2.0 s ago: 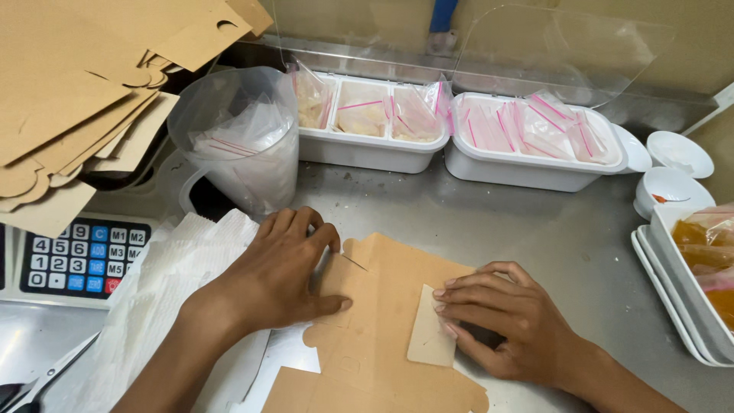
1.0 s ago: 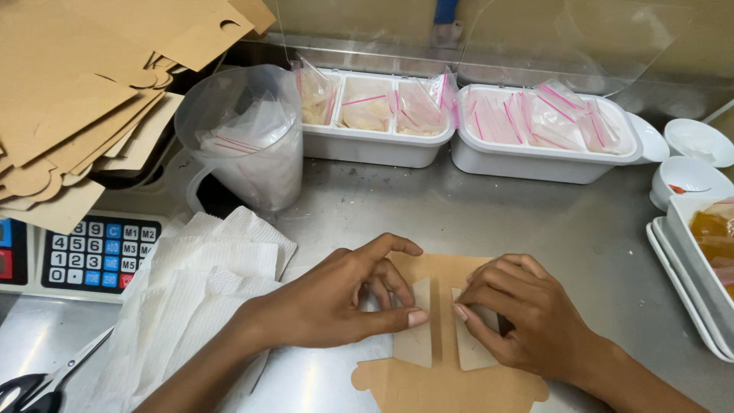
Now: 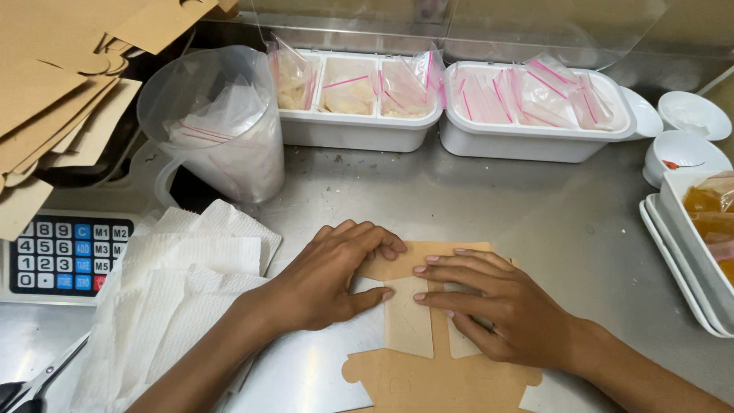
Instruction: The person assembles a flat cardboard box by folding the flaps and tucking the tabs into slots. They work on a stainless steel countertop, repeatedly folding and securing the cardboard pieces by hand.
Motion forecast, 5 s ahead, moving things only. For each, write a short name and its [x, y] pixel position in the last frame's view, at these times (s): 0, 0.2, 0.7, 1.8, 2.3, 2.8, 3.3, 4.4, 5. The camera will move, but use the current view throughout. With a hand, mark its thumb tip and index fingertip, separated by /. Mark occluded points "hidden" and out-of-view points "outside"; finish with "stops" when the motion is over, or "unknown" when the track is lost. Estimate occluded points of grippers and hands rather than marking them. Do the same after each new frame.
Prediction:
flat brown cardboard box blank: [440, 353] [440, 354] [440, 355] [441, 355] [440, 355] [442, 354] [442, 355] [417, 267] [417, 267]
left hand: [389, 297]/[399, 260] [391, 316]/[401, 260] [391, 354]/[405, 263] [394, 325]/[405, 265] [395, 300]/[402, 263] [391, 314]/[404, 263] [384, 349]/[411, 279] [346, 210]/[355, 201] [345, 264]/[344, 255]
right hand: [448, 304]/[418, 302] [448, 307]/[418, 302] [448, 307]/[417, 302] [449, 307]/[418, 301] [449, 308]/[417, 301] [449, 308]/[418, 302] [494, 300]/[442, 302] [526, 236]/[511, 239] [498, 251]/[519, 176]

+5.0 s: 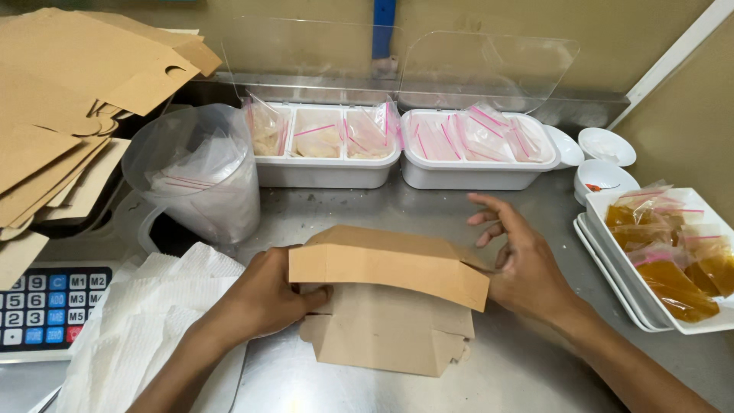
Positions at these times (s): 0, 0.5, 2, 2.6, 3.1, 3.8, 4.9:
flat brown cardboard box blank: [388, 293] [401, 275] [402, 284] [399, 282] [400, 280] [406, 288] [394, 323]
left hand: [321, 295]/[319, 286] [365, 298]/[331, 288] [350, 317]/[364, 304] [350, 336]/[360, 302] [366, 359]/[375, 269] [408, 363]/[401, 357] [427, 403]/[445, 339]
right hand: [458, 271]/[469, 204] [479, 243]/[491, 224] [442, 308]/[440, 308] [437, 344]/[440, 316] [432, 372]/[415, 285] [474, 259]/[458, 209] [503, 273]/[520, 296]

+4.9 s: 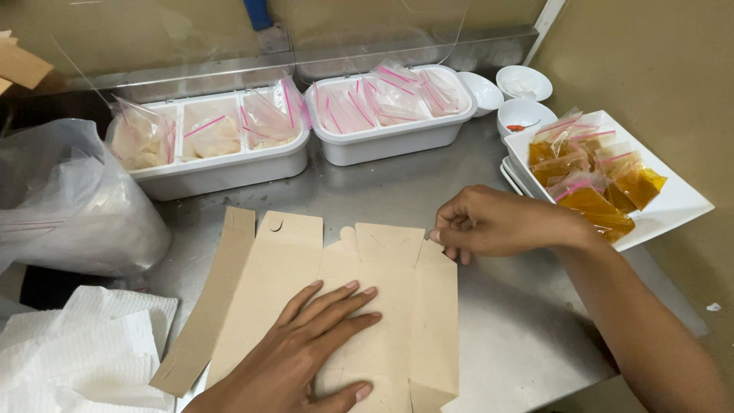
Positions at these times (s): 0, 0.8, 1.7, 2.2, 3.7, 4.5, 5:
flat brown cardboard box blank: [327, 315] [324, 316] [305, 314] stops
right hand: [431, 238]/[452, 257] [418, 239]/[414, 228] [406, 257]/[399, 246] [408, 281]/[413, 280] [412, 267]/[417, 266] [408, 308]/[414, 304] [406, 343]/[409, 344]

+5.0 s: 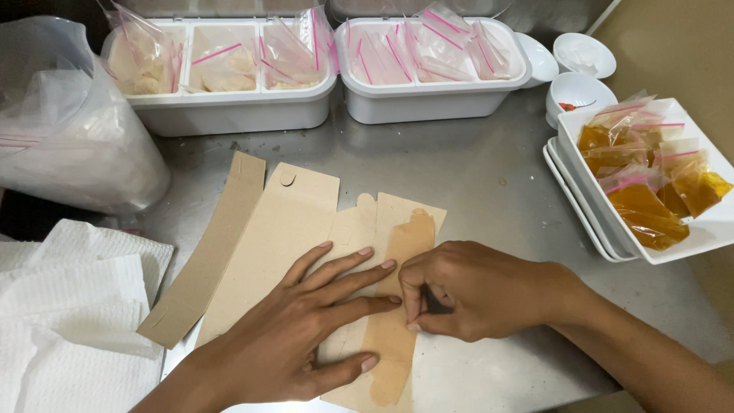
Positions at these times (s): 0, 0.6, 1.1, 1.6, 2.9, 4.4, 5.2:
flat brown cardboard box blank: [312, 278] [314, 276] [313, 278] [313, 278] [304, 266] [306, 248] [307, 249]
left hand: [378, 361]/[402, 307] [378, 362]/[402, 309] [376, 364]/[400, 309] [373, 363]/[397, 309] [401, 298]/[403, 262] [378, 277]/[394, 236] [376, 270]/[392, 238]
right hand: [416, 325]/[419, 326] [414, 344]/[414, 342] [432, 246]/[437, 249] [423, 290]/[429, 289] [426, 267]/[428, 268] [412, 265]/[417, 265] [394, 322]/[405, 316]

